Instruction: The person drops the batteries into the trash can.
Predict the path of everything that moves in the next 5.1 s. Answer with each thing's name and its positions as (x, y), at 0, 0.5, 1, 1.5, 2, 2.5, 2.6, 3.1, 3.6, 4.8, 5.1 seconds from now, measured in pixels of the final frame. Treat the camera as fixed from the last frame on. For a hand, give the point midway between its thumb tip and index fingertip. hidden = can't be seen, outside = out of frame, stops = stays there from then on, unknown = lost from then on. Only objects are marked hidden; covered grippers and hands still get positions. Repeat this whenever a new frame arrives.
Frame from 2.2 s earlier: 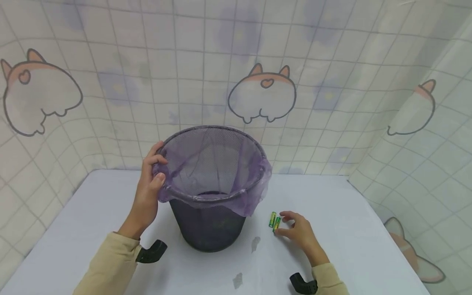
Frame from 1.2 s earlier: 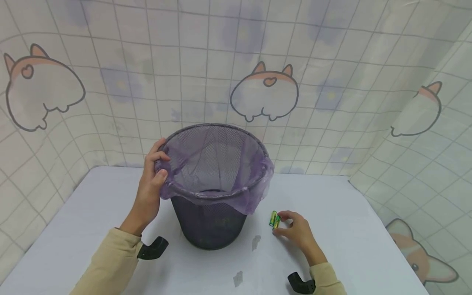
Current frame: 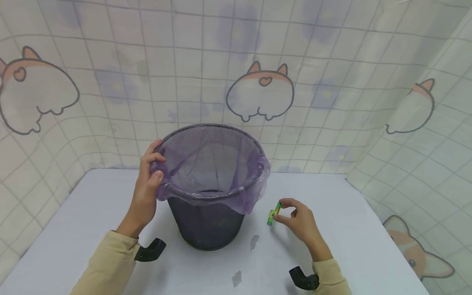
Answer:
green and yellow battery: (277, 209) (278, 202) (280, 198) (282, 195) (283, 191) (283, 189) (283, 188) (283, 183) (280, 177) (271, 168) (268, 166)
right hand: (275, 206) (276, 200) (278, 197) (279, 194) (281, 191) (281, 188) (281, 188) (281, 183) (279, 178) (269, 171) (267, 169)

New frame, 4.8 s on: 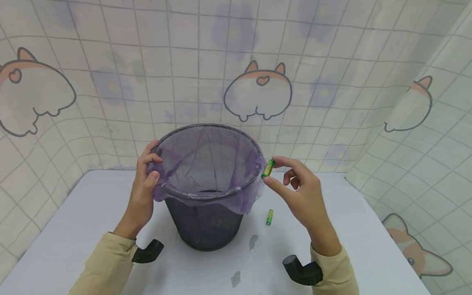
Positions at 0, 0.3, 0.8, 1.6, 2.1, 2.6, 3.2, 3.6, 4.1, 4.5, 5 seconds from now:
green and yellow battery: (268, 168) (265, 166) (262, 162) (254, 161) (252, 163) hidden hidden hidden hidden hidden hidden
right hand: (267, 170) (264, 169) (261, 165) (254, 163) (251, 165) (254, 166) (265, 167) (271, 172) (277, 181) (281, 186) (281, 191)

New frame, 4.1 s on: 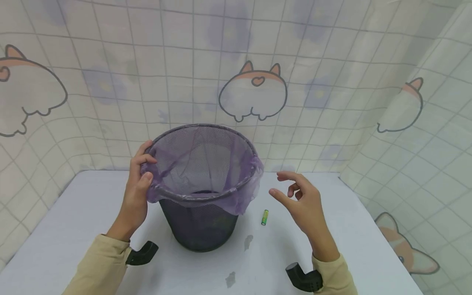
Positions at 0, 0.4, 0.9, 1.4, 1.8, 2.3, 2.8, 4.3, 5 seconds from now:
right hand: (272, 182) (276, 187) (276, 191) (273, 196) (272, 199) (270, 202) (268, 204) (264, 212) (262, 213)

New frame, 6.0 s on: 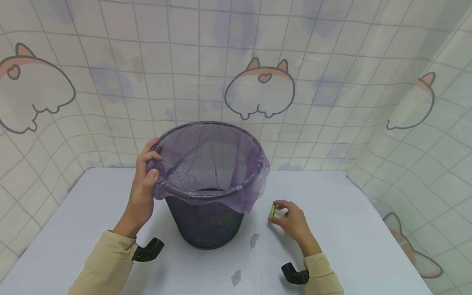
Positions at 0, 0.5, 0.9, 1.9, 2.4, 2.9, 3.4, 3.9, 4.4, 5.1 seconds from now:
green and yellow battery: (272, 211) (272, 208) (273, 207) (273, 203) (275, 201) (276, 199) (278, 198) (279, 198) (280, 199) (281, 195)
right hand: (270, 208) (270, 205) (271, 204) (270, 201) (272, 199) (274, 198) (275, 197) (276, 197) (277, 197) (277, 193)

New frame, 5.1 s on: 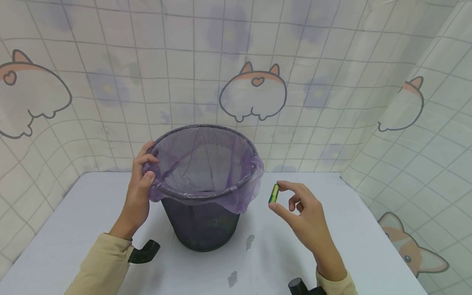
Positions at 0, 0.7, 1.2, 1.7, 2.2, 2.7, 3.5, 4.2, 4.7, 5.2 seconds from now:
green and yellow battery: (274, 193) (271, 185) (270, 181) (268, 178) (266, 175) (265, 173) (264, 169) (260, 166) (254, 163) (249, 158)
right hand: (271, 193) (269, 185) (268, 182) (265, 179) (265, 176) (264, 174) (262, 171) (259, 167) (253, 164) (247, 160)

